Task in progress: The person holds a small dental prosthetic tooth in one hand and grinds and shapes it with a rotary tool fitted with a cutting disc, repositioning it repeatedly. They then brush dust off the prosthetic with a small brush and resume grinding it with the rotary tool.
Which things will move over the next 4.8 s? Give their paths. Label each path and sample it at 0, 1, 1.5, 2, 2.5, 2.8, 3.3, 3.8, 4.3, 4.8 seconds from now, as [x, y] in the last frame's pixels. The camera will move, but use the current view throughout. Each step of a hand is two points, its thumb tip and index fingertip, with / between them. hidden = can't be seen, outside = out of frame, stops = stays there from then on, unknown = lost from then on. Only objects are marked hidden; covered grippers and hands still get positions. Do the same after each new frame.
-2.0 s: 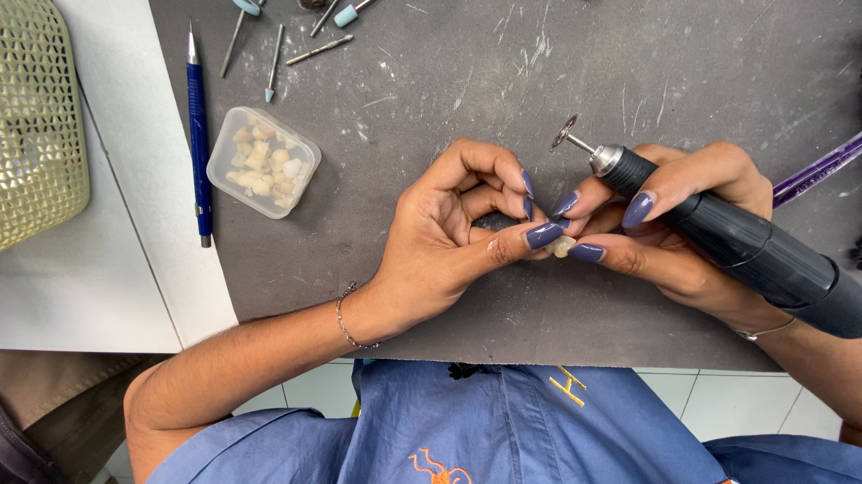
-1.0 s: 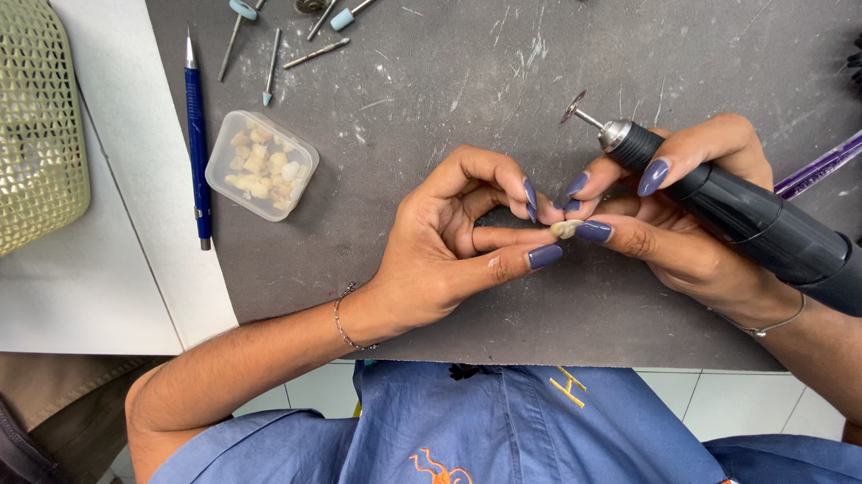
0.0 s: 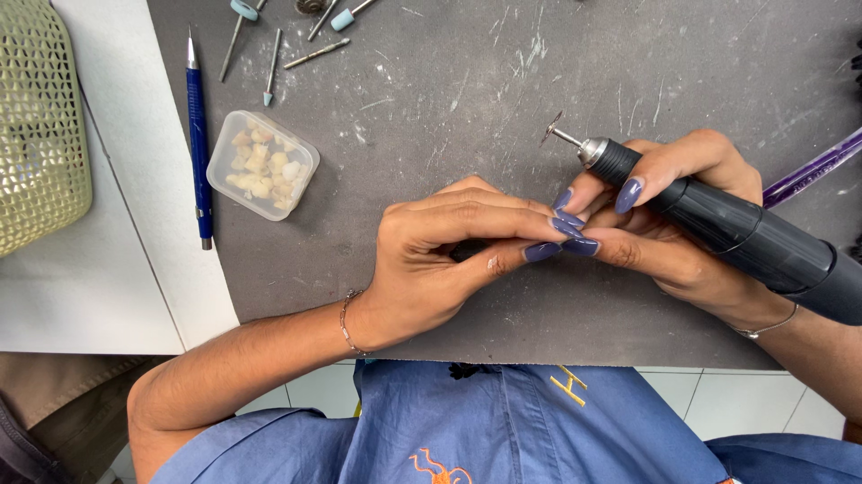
small ivory dental prosthetic: hidden [525, 187] [534, 196] [540, 202] [542, 204] [541, 204] [549, 221] [553, 227] [557, 228] [539, 213]
black rotary tool with cutting disc: [727, 225] [737, 216] [745, 241] [746, 227] [746, 224] [751, 219] [748, 225] stops
left hand: [527, 255]/[538, 237] [507, 202]/[506, 174] [503, 204]/[493, 166] [512, 216]/[500, 174] [507, 217]/[503, 149] [509, 215]/[505, 153] [521, 236]/[515, 157] [523, 240]/[516, 183] [524, 240]/[521, 193] [515, 228]/[498, 188]
right hand: [597, 234]/[637, 186] [683, 210]/[651, 163] [691, 261]/[659, 219] [683, 245]/[674, 195] [686, 239]/[674, 197] [696, 232]/[682, 198] [701, 240]/[677, 219] [684, 250]/[665, 227] [686, 249]/[666, 226] [697, 244]/[681, 187]

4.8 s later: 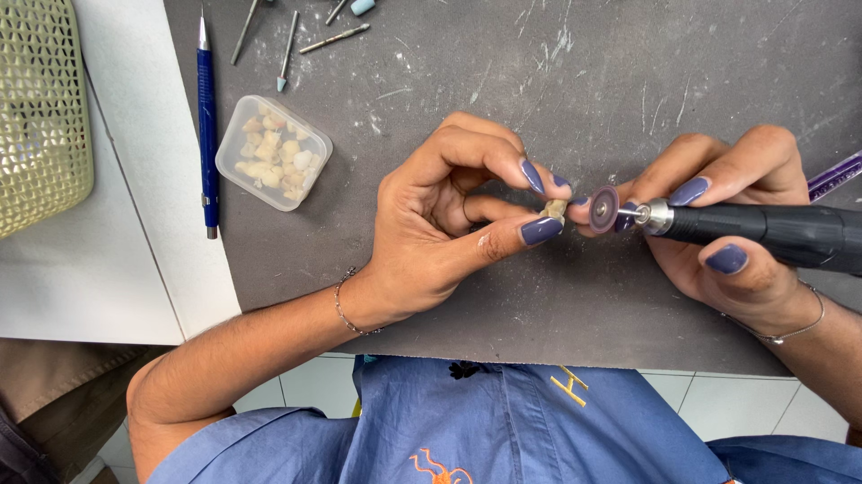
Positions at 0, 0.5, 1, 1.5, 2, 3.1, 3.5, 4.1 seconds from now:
small ivory dental prosthetic: [555, 211] [559, 232] [565, 238] stops
left hand: [529, 226]/[514, 185] [539, 247]/[524, 217] [549, 253]/[535, 263] [532, 281]/[535, 280] [544, 281]/[542, 285] stops
right hand: [715, 247]/[700, 189] [708, 254]/[698, 192] [705, 251]/[695, 196] [708, 251]/[691, 211] [704, 241]/[684, 200] [698, 240]/[686, 198] [703, 240]/[690, 198] [694, 235]/[682, 199]

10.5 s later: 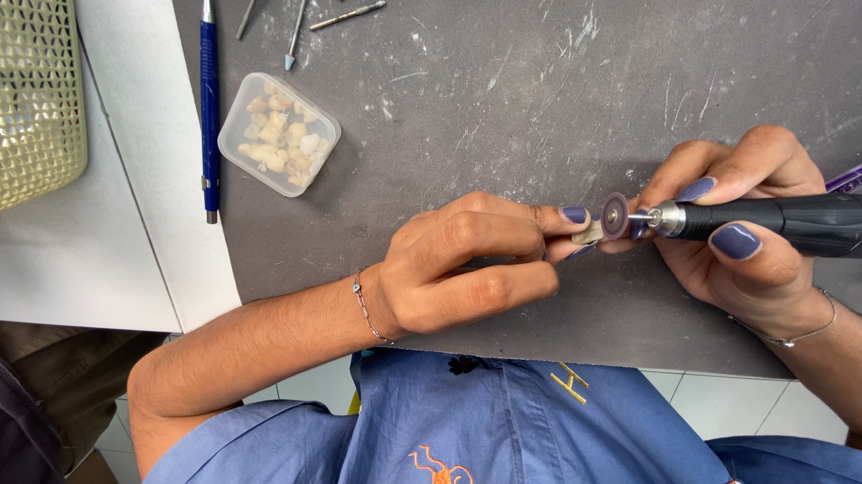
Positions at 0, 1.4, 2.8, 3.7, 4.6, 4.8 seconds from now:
small ivory dental prosthetic: [587, 234] [569, 189] [568, 202] [574, 237] stops
black rotary tool with cutting disc: [777, 223] [789, 201] [762, 259] [748, 297] stops
left hand: [560, 267]/[555, 274] [537, 191]/[540, 168] [543, 192]/[558, 180] [556, 222]/[514, 199] [556, 223]/[502, 203] [555, 225]/[501, 205]
right hand: [725, 229]/[705, 188] [758, 197]/[738, 160] [671, 264]/[676, 244] [647, 290]/[654, 266] stops

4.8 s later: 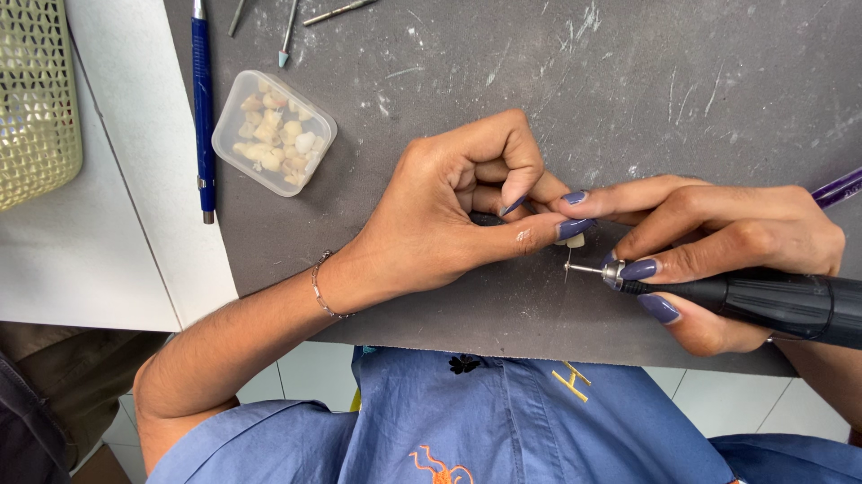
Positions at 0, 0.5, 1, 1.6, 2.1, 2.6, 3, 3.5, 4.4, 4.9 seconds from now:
small ivory dental prosthetic: [574, 241] [572, 242] [569, 245] [567, 245] [563, 248] [562, 250] [562, 251] [558, 252] stops
left hand: [556, 222]/[501, 202] [556, 222]/[501, 201] [552, 223]/[499, 201] [551, 224]/[498, 201] [549, 224]/[484, 196] [548, 221]/[478, 195] [550, 225]/[479, 197] [545, 222]/[479, 193] [543, 229]/[474, 198] [544, 229]/[476, 200]
right hand: [647, 287]/[652, 266] [646, 285]/[653, 266] [647, 302]/[646, 274] [648, 298]/[646, 272] [640, 301]/[643, 274] [643, 305]/[642, 276] [639, 309]/[637, 277] [644, 308]/[646, 281] [637, 318]/[638, 284] [638, 319]/[637, 283]

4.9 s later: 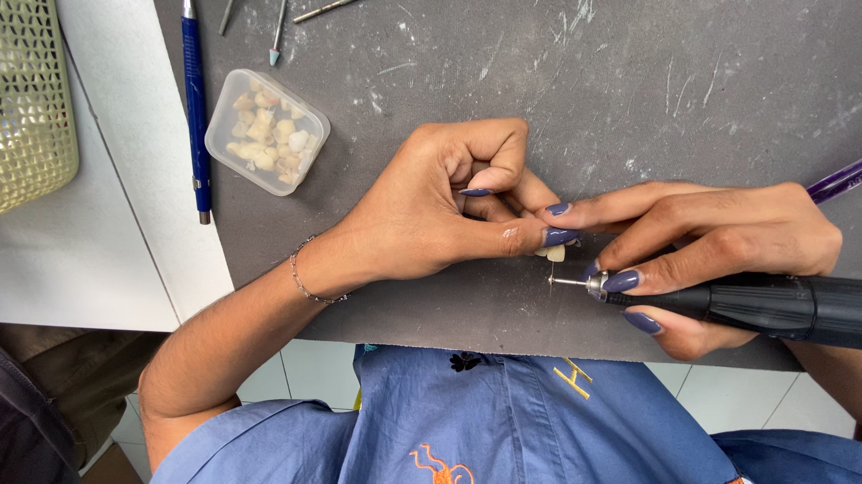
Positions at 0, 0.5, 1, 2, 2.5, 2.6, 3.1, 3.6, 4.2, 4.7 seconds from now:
small ivory dental prosthetic: [552, 253] [551, 253] [549, 255] [549, 255] [550, 253] [550, 254] [549, 254] [550, 181] [556, 174] [574, 193]
black rotary tool with cutting disc: [737, 301] [740, 302] [737, 304] [743, 301] [738, 302] [738, 303] [742, 301] [792, 203] [746, 243] [755, 248]
left hand: [542, 225]/[472, 196] [538, 227]/[467, 195] [539, 229]/[469, 193] [535, 230]/[470, 192] [537, 228]/[471, 194] [537, 228]/[468, 192] [538, 229]/[471, 193] [529, 167]/[508, 148] [530, 174]/[534, 130] [540, 198]/[539, 155]
right hand: [637, 315]/[636, 278] [640, 313]/[642, 282] [636, 316]/[640, 286] [642, 308]/[644, 280] [637, 309]/[639, 285] [637, 312]/[639, 287] [640, 304]/[647, 278] [691, 210]/[706, 154] [622, 211]/[670, 174] [627, 215]/[693, 173]

